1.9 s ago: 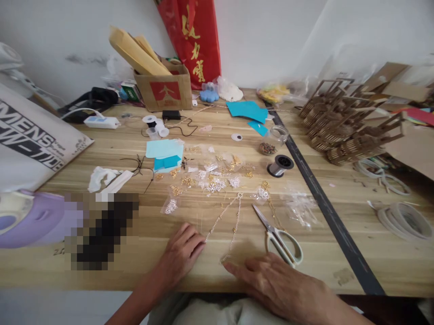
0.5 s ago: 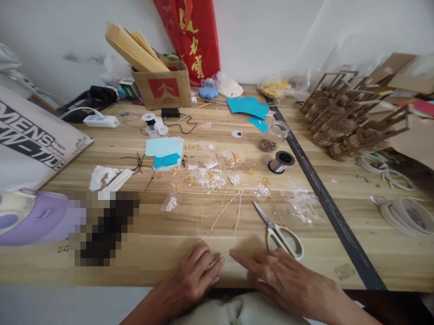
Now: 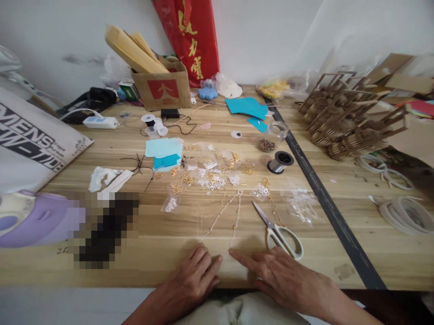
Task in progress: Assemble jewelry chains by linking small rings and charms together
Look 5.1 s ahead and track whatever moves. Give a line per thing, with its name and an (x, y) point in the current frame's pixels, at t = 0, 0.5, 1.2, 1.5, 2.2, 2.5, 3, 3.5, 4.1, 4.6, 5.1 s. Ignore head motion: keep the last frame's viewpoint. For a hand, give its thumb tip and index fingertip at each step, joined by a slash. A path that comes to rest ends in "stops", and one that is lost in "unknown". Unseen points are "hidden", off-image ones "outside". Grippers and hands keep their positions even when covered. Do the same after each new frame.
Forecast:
left hand: (219, 275)/(223, 261) (219, 276)/(226, 265) (216, 215)/(219, 221) (223, 196)/(222, 200) (227, 204)/(226, 209) (225, 203)/(225, 208) (225, 203)/(225, 207) (220, 182)/(222, 191) (229, 193)/(221, 198) (230, 197)/(227, 204) (230, 198)/(229, 203)
right hand: (255, 274)/(234, 256) (258, 270)/(238, 245) (279, 216)/(276, 219) (275, 232)/(273, 231) (276, 245)/(271, 242) (279, 243)/(277, 246) (290, 215)/(291, 221) (239, 184)/(237, 187) (228, 194)/(227, 197) (232, 201)/(232, 203) (235, 201)/(234, 203)

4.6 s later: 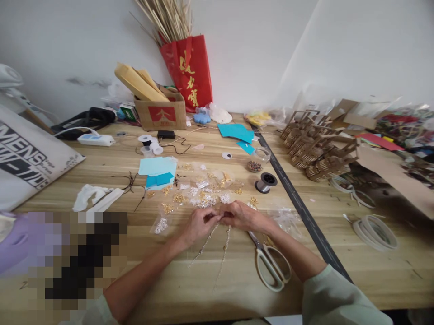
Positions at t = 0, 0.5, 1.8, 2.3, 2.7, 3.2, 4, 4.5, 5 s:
left hand: (221, 217)/(218, 224) (221, 218)/(220, 223) (222, 217)/(220, 222) (220, 213)/(218, 218) (222, 215)/(220, 219) (225, 211)/(223, 216) stops
right hand: (223, 220)/(222, 222) (225, 221)/(224, 222) (225, 217)/(224, 221) (230, 212)/(227, 214) (231, 214)/(225, 209) (230, 213)/(226, 215) stops

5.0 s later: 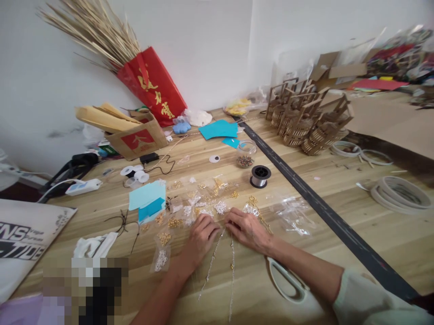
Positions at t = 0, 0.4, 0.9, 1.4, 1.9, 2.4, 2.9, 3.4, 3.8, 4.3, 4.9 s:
thin beaded chain with ring: (232, 264) (233, 262) (234, 264) (234, 264) (234, 264) (233, 265) (233, 266) (233, 267) (232, 268) (231, 272) (231, 272)
left hand: (220, 228)/(222, 232) (212, 219)/(211, 223) (218, 225)/(216, 227) (220, 226)/(217, 228) (221, 227)/(219, 228) (223, 229)/(222, 233) (223, 230)/(222, 233) (223, 231)/(222, 234) (223, 235)/(221, 235) (215, 230)/(211, 228) (233, 324)/outside
right hand: (228, 223)/(226, 227) (229, 222)/(228, 227) (227, 229)/(228, 234) (227, 231)/(226, 236) (227, 230)/(226, 235) (227, 231)/(227, 235) (226, 231)/(226, 235) (226, 233)/(227, 237) (226, 236)/(225, 239) (227, 237)/(227, 241) (227, 237)/(228, 241)

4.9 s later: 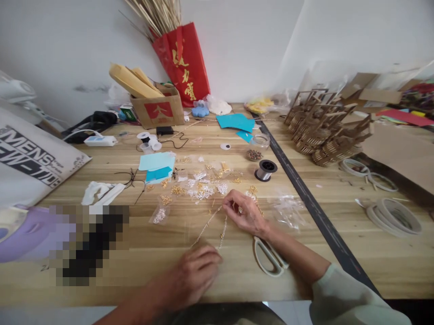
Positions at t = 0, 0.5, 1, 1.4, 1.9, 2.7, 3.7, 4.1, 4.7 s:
left hand: (215, 271)/(219, 279) (202, 284)/(209, 282) (200, 265)/(207, 271) (212, 254)/(214, 260) (219, 246)/(213, 247) (219, 236)/(213, 239) unknown

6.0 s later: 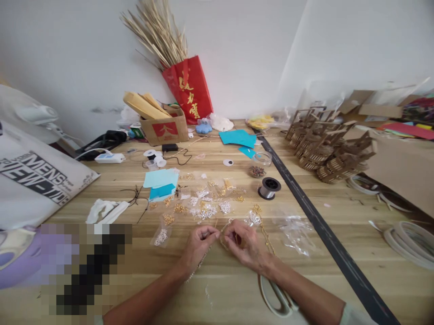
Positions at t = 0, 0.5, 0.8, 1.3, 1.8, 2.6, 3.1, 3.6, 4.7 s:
right hand: (226, 237)/(227, 242) (225, 243)/(226, 247) (224, 244)/(225, 247) (225, 244)/(226, 247) (225, 243)/(225, 247) (225, 244)/(226, 248) (226, 246)/(226, 249) (226, 245)/(226, 248) (220, 237)/(220, 235)

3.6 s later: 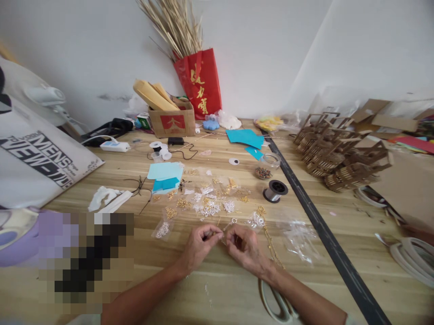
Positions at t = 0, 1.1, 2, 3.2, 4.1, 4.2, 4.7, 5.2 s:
left hand: (222, 234)/(222, 239) (226, 235)/(220, 240) (212, 214)/(221, 222) (216, 221)/(237, 228) (225, 237)/(227, 234) (224, 238)/(226, 233) (226, 238)/(226, 242) (224, 238)/(225, 243)
right hand: (229, 244)/(230, 247) (226, 236)/(224, 233) (226, 237)/(224, 241) (222, 246)/(219, 248) (222, 234)/(226, 242) stops

